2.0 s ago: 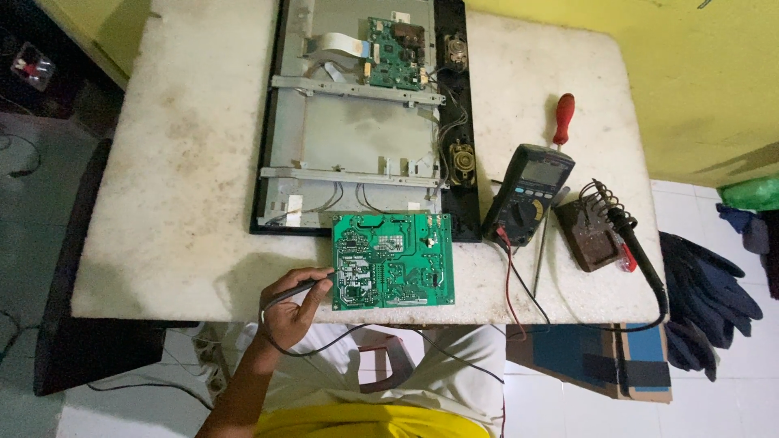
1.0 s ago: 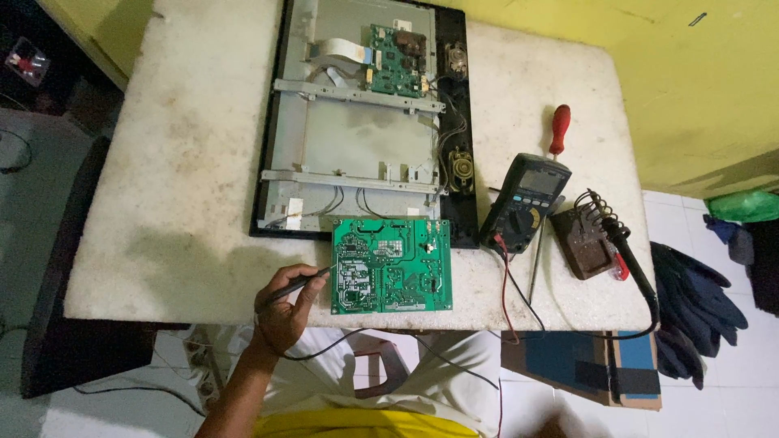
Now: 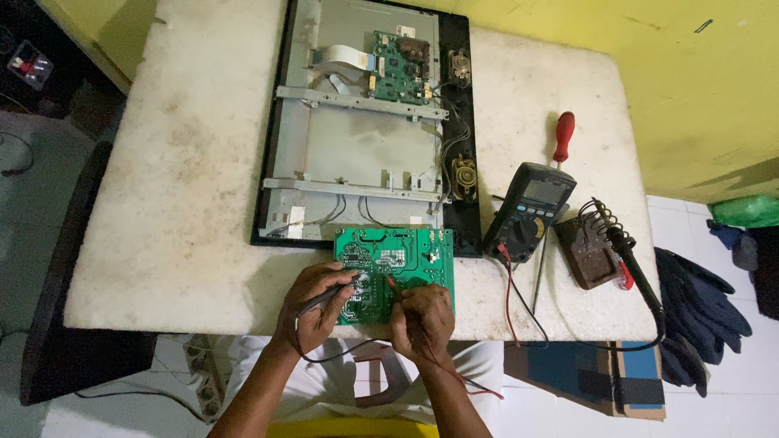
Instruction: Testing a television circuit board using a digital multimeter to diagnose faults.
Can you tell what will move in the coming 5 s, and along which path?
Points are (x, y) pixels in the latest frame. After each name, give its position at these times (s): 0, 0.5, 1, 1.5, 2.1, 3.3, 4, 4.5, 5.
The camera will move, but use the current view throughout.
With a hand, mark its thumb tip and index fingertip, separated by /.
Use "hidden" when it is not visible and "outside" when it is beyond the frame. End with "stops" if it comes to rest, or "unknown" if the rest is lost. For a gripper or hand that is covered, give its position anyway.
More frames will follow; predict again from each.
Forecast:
black multimeter probe: (323, 298) (317, 283) (324, 285) (331, 271) (332, 270) (329, 270) (324, 284) (329, 283) (364, 264)
red multimeter probe: (400, 299) (424, 269) (415, 268) (404, 262) (403, 260) (402, 263) (422, 273) (426, 268) (421, 266)
left hand: (351, 289)/(348, 280) (338, 275)/(337, 265) (343, 271)/(344, 254) (348, 261)/(347, 247) (350, 262)/(350, 248) (346, 264)/(347, 247) (341, 275)/(343, 259) (349, 274)/(350, 259) (386, 255)/(387, 244)
right hand: (397, 303)/(401, 308) (423, 279)/(424, 273) (414, 283)/(414, 271) (404, 278)/(403, 266) (403, 277)/(401, 264) (401, 278)/(399, 265) (423, 288)/(422, 278) (422, 278)/(425, 266) (416, 277)/(418, 267)

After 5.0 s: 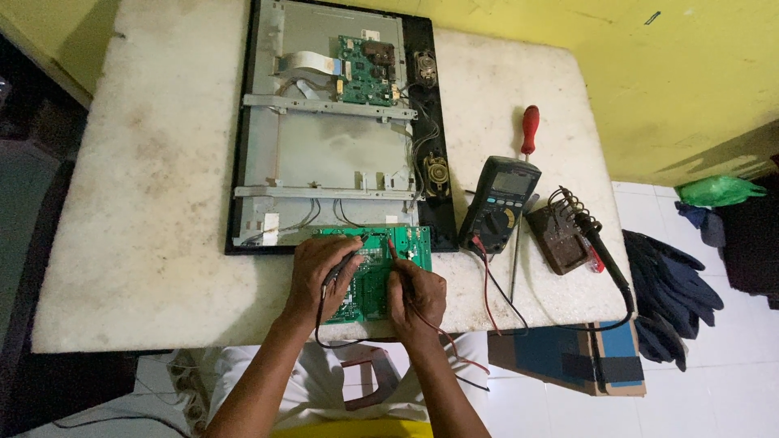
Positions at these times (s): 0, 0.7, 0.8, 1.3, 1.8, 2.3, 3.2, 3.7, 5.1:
large green circuit board: (374, 274) (374, 274) (374, 274) (374, 274) (374, 274) (374, 274) (377, 261) (372, 255) (373, 256)
black multimeter probe: (340, 266) (341, 263) (341, 265) (341, 263) (319, 276) (311, 300) (282, 281) stops
red multimeter probe: (398, 264) (396, 262) (397, 264) (396, 264) (418, 269) (417, 290) (449, 257) (443, 258) (443, 263)
left hand: (361, 256)/(362, 245) (360, 256)/(362, 245) (360, 255)/(363, 245) (359, 255)/(363, 244) (339, 270)/(340, 256) (333, 289)/(329, 276) (309, 269)/(302, 258) stops
right hand: (394, 276)/(395, 265) (393, 276)/(395, 264) (393, 277)/(395, 265) (393, 277)/(395, 266) (416, 281)/(417, 264) (416, 297)/(421, 289) (429, 270)/(440, 254) (423, 267)/(430, 256) (424, 268)/(430, 259)

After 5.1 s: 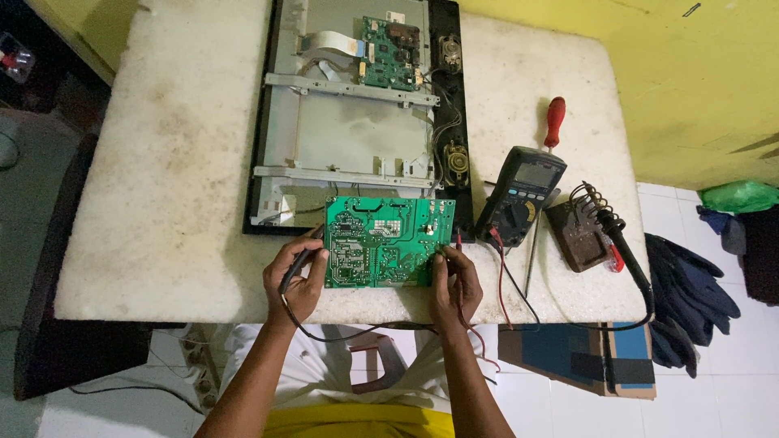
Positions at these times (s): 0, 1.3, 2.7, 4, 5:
black multimeter probe: (297, 263) (301, 263) (324, 270) (324, 274) (328, 276)
red multimeter probe: (459, 253) (462, 252) (406, 269) stops
left hand: (323, 252)/(317, 245) (324, 250)/(321, 242) (350, 261)/(349, 251) (352, 262)/(355, 252) (354, 265)/(356, 254)
right hand: (439, 257)/(446, 249) (444, 258)/(451, 248) (404, 273)/(405, 267) (406, 269)/(404, 266) (407, 266)/(405, 262)

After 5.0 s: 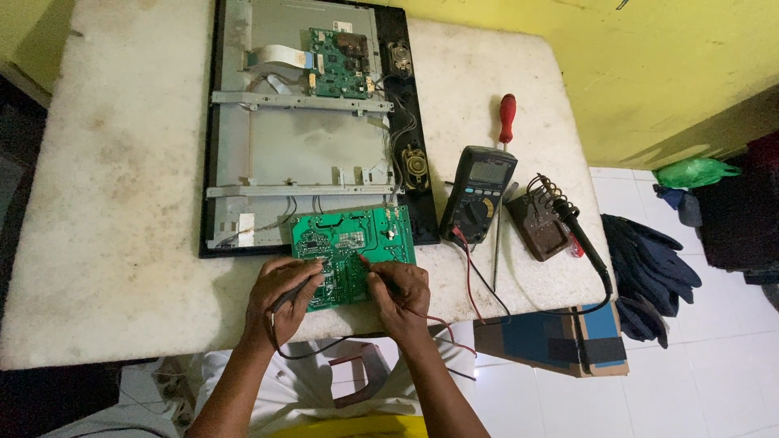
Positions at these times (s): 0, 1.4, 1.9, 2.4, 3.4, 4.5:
red multimeter probe: (374, 271) (374, 272) (373, 272) (372, 271) (355, 282) (341, 279)
right hand: (372, 273)/(371, 270) (371, 272)/(371, 268) (371, 274)/(371, 271) (371, 275)/(371, 271) (351, 290)/(349, 283) (344, 293)/(334, 279)

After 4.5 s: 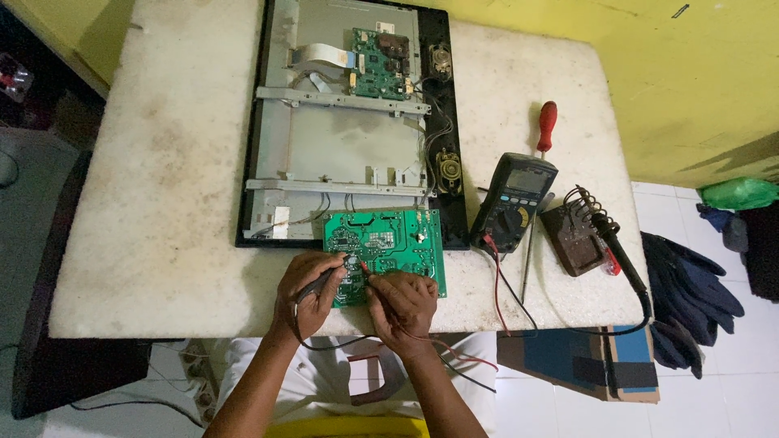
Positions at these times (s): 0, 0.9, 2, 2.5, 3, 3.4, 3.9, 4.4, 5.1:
red multimeter probe: (371, 279) (371, 277) (379, 283) (377, 280) (374, 281) (374, 279) (370, 281) (379, 281) (453, 261)
left hand: (343, 270)/(341, 263) (348, 272)/(347, 261) (342, 269)/(344, 256) (344, 268)/(345, 255) (346, 273)/(347, 262) (341, 273)/(345, 261) (337, 271)/(341, 260) (326, 270)/(327, 261) (324, 266)/(319, 247)
right hand: (372, 293)/(365, 278) (371, 291)/(363, 278) (375, 288)/(375, 278) (377, 286)/(374, 275) (372, 290)/(371, 280) (373, 290)/(371, 282) (371, 289)/(367, 282) (378, 286)/(374, 279) (438, 274)/(446, 257)

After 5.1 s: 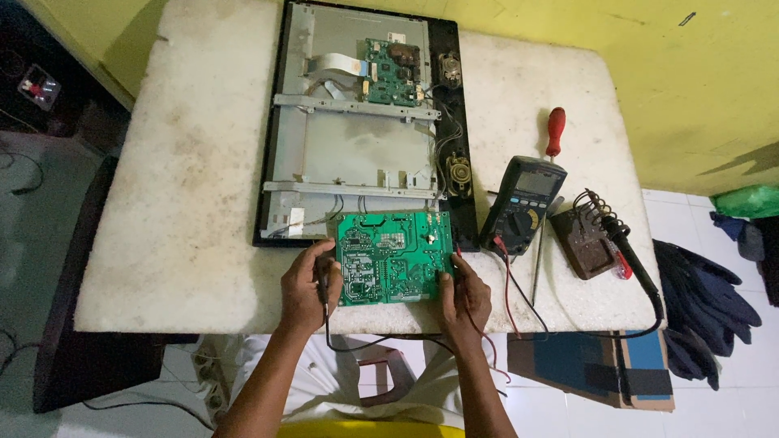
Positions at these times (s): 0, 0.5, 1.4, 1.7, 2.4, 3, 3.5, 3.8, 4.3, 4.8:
black multimeter probe: (321, 281) (320, 291) (319, 291) (321, 289) (295, 286) (304, 288) (304, 286) (300, 285) (300, 244) (308, 244)
red multimeter probe: (461, 263) (460, 263) (458, 264) (461, 265) (398, 283) (470, 261) stops
left hand: (335, 266)/(331, 248) (338, 275)/(338, 262) (338, 275)/(338, 262) (340, 273)/(338, 258) (310, 279)/(310, 261) (325, 277)/(327, 265) (324, 276)/(323, 262) (320, 270)/(321, 257) (321, 228)/(323, 219) (332, 225)/(332, 215)
right hand: (446, 275)/(454, 258) (444, 280)/(458, 261) (444, 281)/(457, 263) (446, 277)/(458, 260) (394, 292)/(400, 287) (467, 264)/(473, 262) (480, 258)/(477, 257) stops

